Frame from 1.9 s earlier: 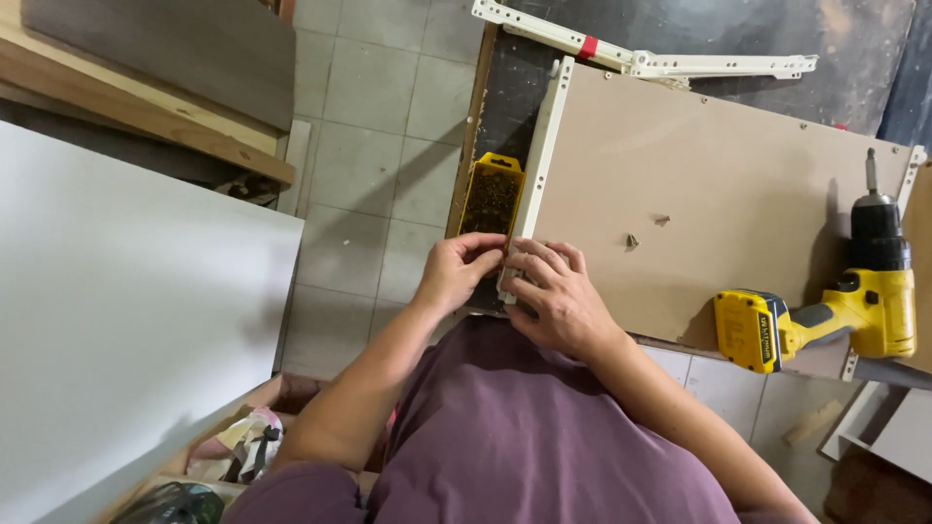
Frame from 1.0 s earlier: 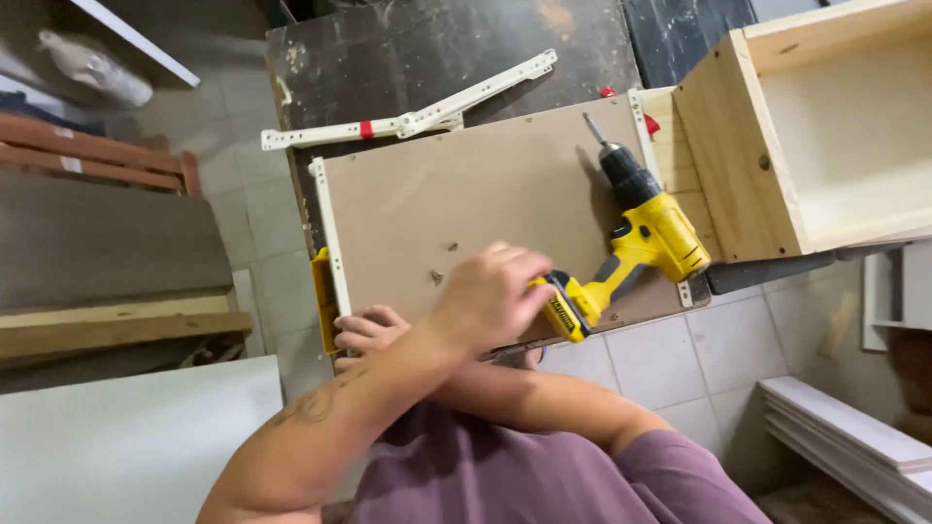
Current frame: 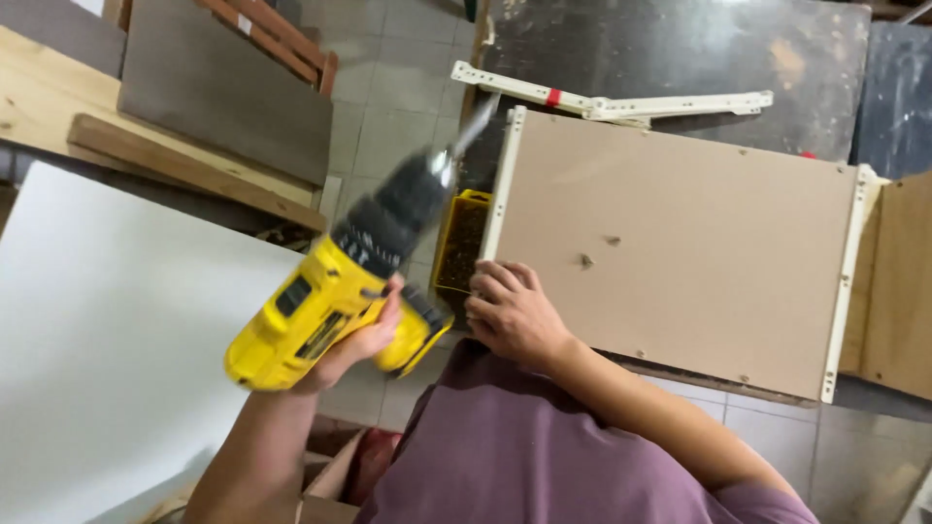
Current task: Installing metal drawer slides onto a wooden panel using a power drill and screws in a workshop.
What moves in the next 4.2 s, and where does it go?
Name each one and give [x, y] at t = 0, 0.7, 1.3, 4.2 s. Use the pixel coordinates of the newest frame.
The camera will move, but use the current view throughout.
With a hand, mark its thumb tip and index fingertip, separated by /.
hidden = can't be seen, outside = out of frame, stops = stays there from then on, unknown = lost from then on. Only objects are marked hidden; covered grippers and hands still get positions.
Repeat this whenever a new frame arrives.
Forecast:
yellow cordless drill: [338, 288] [383, 320] [374, 330] [382, 297]
left hand: [399, 332]/[406, 302] [392, 345]/[387, 351] [394, 354]/[390, 356] [397, 335]/[411, 317]
right hand: [467, 321]/[473, 308] [456, 319]/[460, 308] [530, 280]/[525, 272] [779, 389]/[822, 395]

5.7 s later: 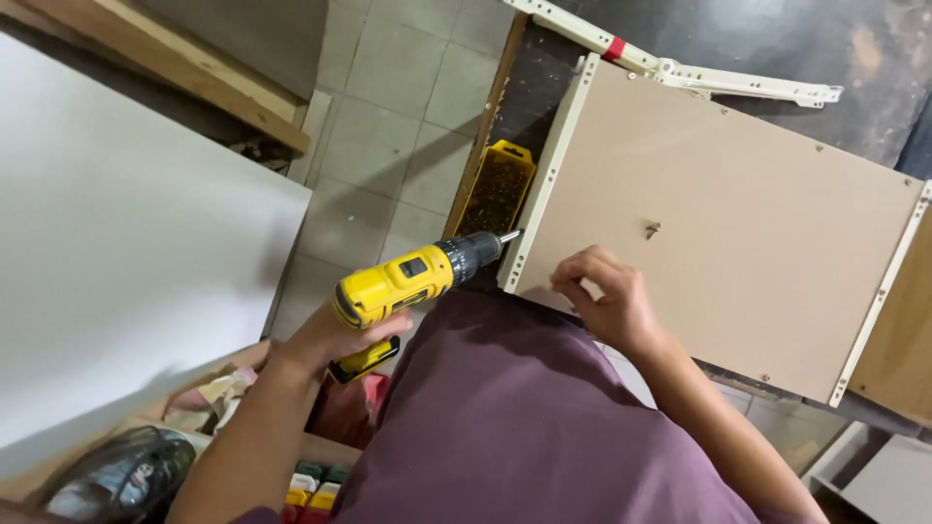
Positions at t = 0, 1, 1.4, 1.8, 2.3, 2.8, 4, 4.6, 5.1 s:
yellow cordless drill: [405, 285] [413, 291] [413, 292] [415, 290] [382, 289] [388, 288] [409, 280] [386, 295] [376, 336]
left hand: [421, 326]/[404, 325] [442, 329]/[410, 292] [439, 328]/[407, 291] [449, 326]/[419, 292] [403, 323]/[384, 337] [406, 329]/[384, 346] [424, 321]/[399, 333] [404, 337]/[399, 327] [391, 376]/[367, 338]
right hand: [554, 280]/[556, 282] [510, 274]/[508, 267] [513, 273]/[511, 264] [500, 291]/[499, 287] [497, 287]/[496, 285] [496, 289]/[496, 288] [515, 271]/[507, 269] [507, 277]/[507, 275] [510, 276]/[511, 274]

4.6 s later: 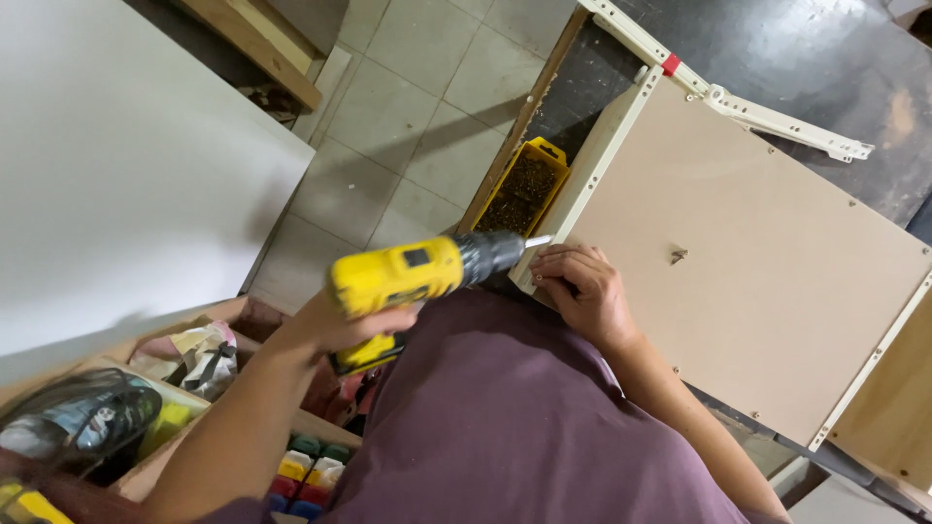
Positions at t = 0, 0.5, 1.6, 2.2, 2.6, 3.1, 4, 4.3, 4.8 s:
yellow cordless drill: [409, 277] [394, 317] [567, 271] [602, 281] [592, 288] [589, 294] stops
left hand: [422, 322]/[418, 312] [403, 360]/[385, 318] [510, 317]/[502, 292] [527, 304]/[514, 288] [517, 309]/[510, 284] [516, 315]/[511, 286] [524, 320]/[515, 287] [531, 328]/[519, 289] [533, 325]/[515, 287]
right hand: [533, 278]/[534, 276] [537, 278]/[538, 275] [548, 268]/[547, 267] [557, 267]/[556, 264] [549, 270]/[547, 266] [545, 270]/[543, 264] [545, 272]/[542, 263] stops

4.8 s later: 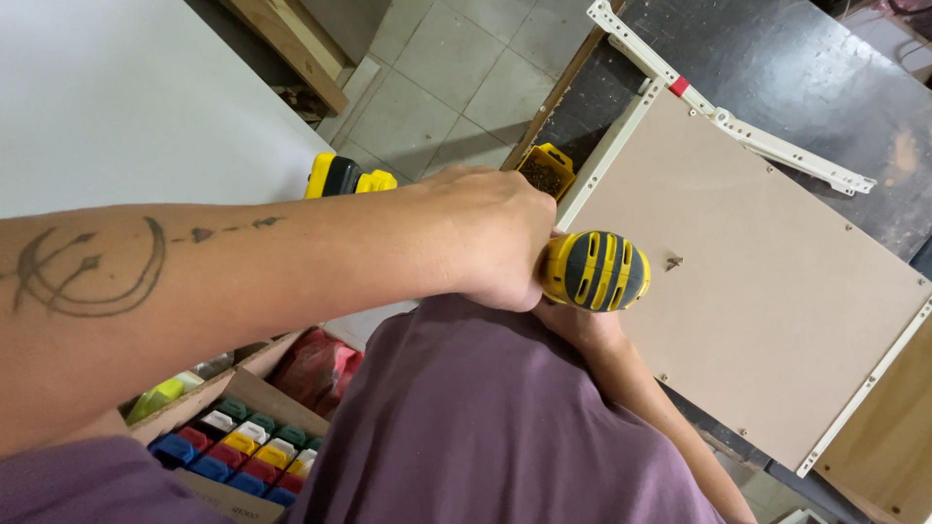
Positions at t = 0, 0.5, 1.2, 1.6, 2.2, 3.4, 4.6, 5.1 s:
yellow cordless drill: [585, 269] [588, 267] [581, 271] [581, 272] [582, 274] [590, 282] [561, 293] [552, 288]
left hand: [530, 284]/[517, 257] [532, 288]/[520, 259] [518, 284]/[508, 264] [516, 288]/[508, 264] [525, 288]/[512, 264] [531, 297]/[522, 268] [520, 321]/[510, 277] [516, 316]/[503, 283]
right hand: [546, 280]/[544, 268] [548, 279]/[546, 266] [544, 283]/[542, 268] [543, 285]/[540, 269] [540, 286]/[537, 268] [530, 291]/[525, 263] [534, 289]/[533, 261] [532, 291]/[535, 261]

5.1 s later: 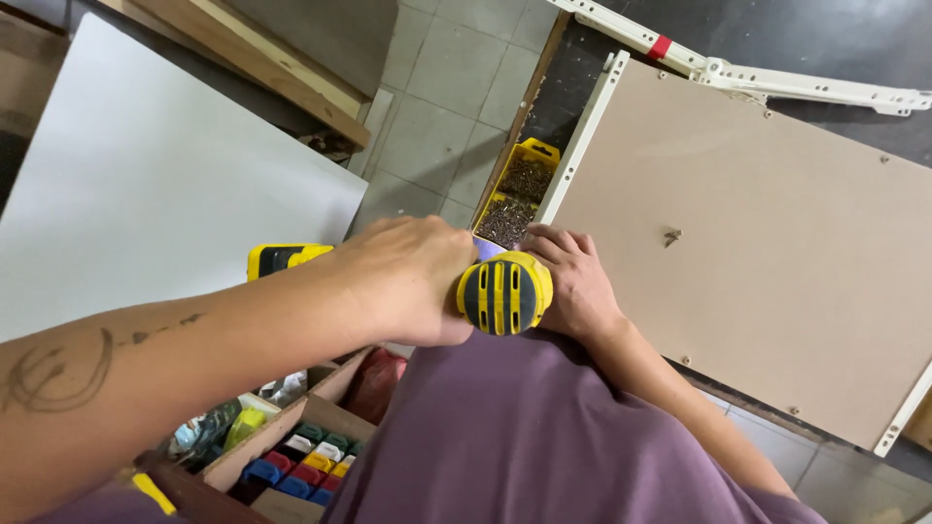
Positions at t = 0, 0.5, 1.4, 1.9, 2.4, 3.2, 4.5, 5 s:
yellow cordless drill: [495, 291] [495, 293] [469, 286] [460, 309] [434, 285] [435, 295] [452, 253] [592, 7]
small metal screw: [676, 234] [676, 234] [676, 234] hidden hidden [655, 203] [686, 160] hidden
left hand: [456, 324]/[450, 294] [455, 324]/[448, 304] [455, 335]/[434, 335] [435, 361]/[436, 340] [434, 326]/[415, 335] [449, 337]/[460, 323] [446, 271]/[464, 257] [593, 77]/[557, 91]
right hand: [518, 290]/[516, 260] [516, 290]/[518, 263] [517, 289]/[519, 261] [669, 231]/[684, 212] [674, 230]/[675, 225] [672, 213]/[665, 209] [692, 159]/[682, 159] [630, 70]/[625, 59]

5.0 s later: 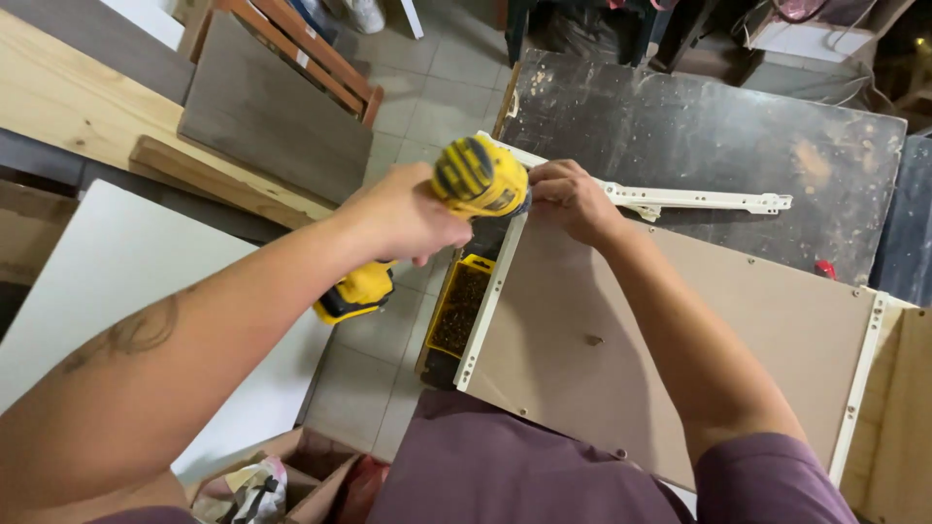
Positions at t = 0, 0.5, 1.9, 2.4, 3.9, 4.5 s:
yellow cordless drill: [459, 196] [494, 157] [513, 154] [525, 159] [525, 157] [503, 156]
left hand: [470, 241]/[442, 254] [488, 199]/[482, 187] [494, 189]/[492, 196] [497, 189]/[496, 196] [501, 189]/[502, 196] [491, 191]/[489, 192]

